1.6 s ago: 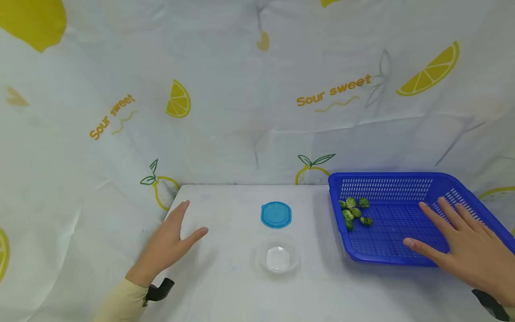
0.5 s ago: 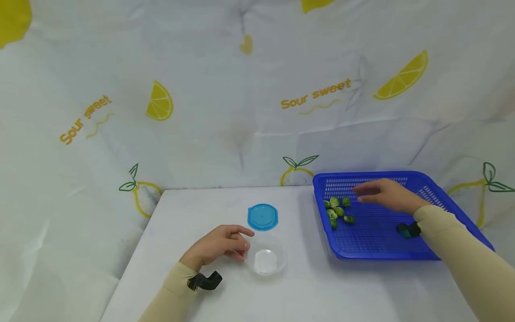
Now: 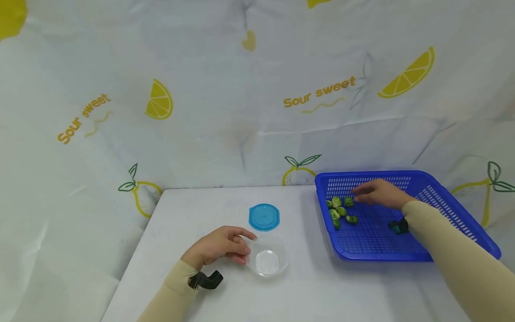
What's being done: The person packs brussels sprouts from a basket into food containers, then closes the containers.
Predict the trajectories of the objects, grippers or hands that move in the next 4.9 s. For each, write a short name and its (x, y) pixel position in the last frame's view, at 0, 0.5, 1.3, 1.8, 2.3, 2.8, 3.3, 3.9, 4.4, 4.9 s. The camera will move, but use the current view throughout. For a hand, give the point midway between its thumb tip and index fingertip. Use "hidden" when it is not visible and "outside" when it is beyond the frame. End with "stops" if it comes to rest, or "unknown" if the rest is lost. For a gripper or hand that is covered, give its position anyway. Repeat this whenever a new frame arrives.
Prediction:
green brussels sprout: (348, 202) (348, 202) (350, 204) (348, 198) (311, 207) (266, 238) (261, 244) (258, 251) (259, 255) (259, 255)
right hand: (360, 197) (356, 200) (358, 201) (354, 198) (318, 208) (273, 237) (268, 245) (264, 253) (264, 249) (295, 228)

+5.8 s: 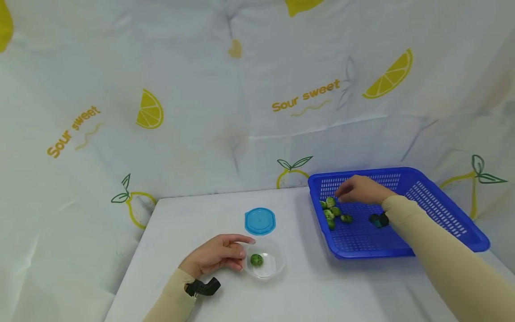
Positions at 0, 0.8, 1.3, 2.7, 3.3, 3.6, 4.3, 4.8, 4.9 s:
pale green brussels sprout: (330, 202) (329, 201) (329, 203) (312, 205) (270, 236) (260, 248) (257, 262) stops
right hand: (344, 199) (337, 200) (336, 201) (317, 203) (273, 236) (263, 247) (260, 264) stops

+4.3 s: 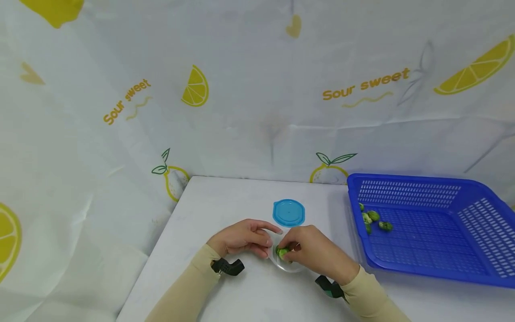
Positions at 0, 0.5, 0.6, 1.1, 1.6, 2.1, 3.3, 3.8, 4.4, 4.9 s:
green brussels sprout: (373, 216) (373, 216) (373, 216) (373, 216) (373, 216) hidden (373, 216) (378, 211) (377, 209) (333, 211)
right hand: (288, 257) (287, 260) (287, 260) (288, 260) (312, 244) (365, 214) (380, 218) (385, 214) (383, 213) (339, 215)

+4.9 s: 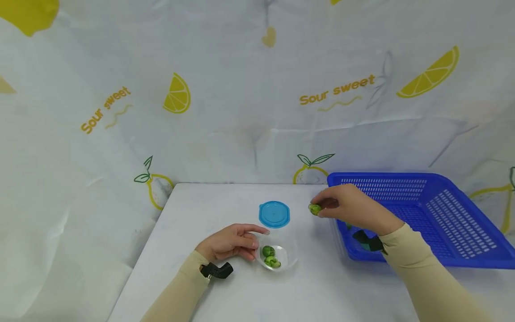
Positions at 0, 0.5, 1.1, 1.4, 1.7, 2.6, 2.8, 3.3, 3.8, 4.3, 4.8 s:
green brussels sprout: (315, 208) (285, 231) (280, 239) (278, 241) (278, 243) (281, 247) stops
right hand: (321, 212) (290, 232) (285, 243) (284, 245) (282, 248) (286, 239) (298, 233) (358, 215) (374, 217) (374, 221) (372, 222)

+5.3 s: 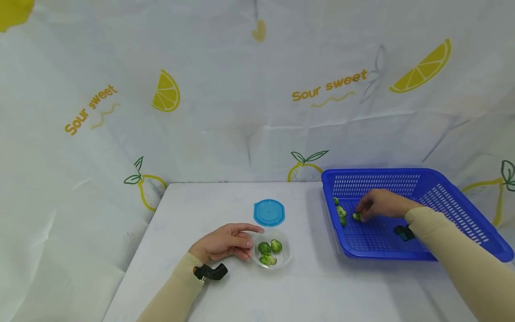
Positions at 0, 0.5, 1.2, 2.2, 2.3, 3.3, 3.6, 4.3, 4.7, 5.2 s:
dark green brussels sprout: (357, 216) (359, 213) (347, 204) (284, 227) (283, 229) (279, 245) (278, 246) (280, 255) stops
right hand: (367, 219) (368, 216) (354, 206) (290, 229) (289, 231) (283, 247) (283, 248) (284, 247) (288, 244) (337, 212)

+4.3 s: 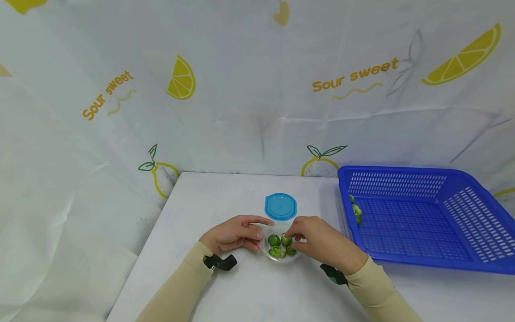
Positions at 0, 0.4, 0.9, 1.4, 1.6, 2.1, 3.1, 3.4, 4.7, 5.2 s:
light green brussels sprout: (356, 210) (356, 210) (356, 210) (356, 210) (356, 210) (357, 209) (358, 207) (362, 204) (302, 218) (281, 240)
right hand: (296, 243) (300, 241) (354, 211) (365, 204) (363, 206) (361, 209) (363, 207) (367, 205) (307, 220) (286, 240)

